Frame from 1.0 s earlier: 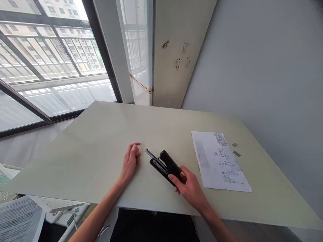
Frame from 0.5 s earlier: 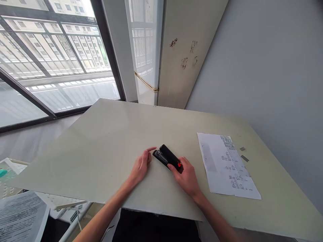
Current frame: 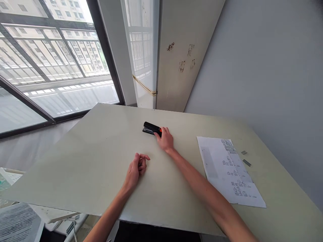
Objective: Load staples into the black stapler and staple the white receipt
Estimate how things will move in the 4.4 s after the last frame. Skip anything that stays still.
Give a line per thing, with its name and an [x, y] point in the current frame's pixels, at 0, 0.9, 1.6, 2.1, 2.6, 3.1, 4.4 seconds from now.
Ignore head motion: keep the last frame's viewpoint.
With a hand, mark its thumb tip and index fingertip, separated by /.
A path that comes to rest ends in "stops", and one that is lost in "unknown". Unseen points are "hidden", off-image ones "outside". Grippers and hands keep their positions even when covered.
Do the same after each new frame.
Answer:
strip of staples: hidden [146, 169] [176, 187] [257, 169] [254, 165] stops
left hand: [138, 153]/[149, 162] [138, 153]/[154, 152] [167, 167]/[188, 173] [151, 161]/[156, 165] [138, 172]/[140, 172] [139, 176]/[139, 174] [140, 180]/[140, 176]
right hand: [156, 133]/[158, 129] [145, 181]/[145, 168] [176, 197]/[174, 191] [256, 169]/[262, 164] [257, 180]/[265, 174] [244, 188]/[243, 176] [244, 189]/[243, 176]

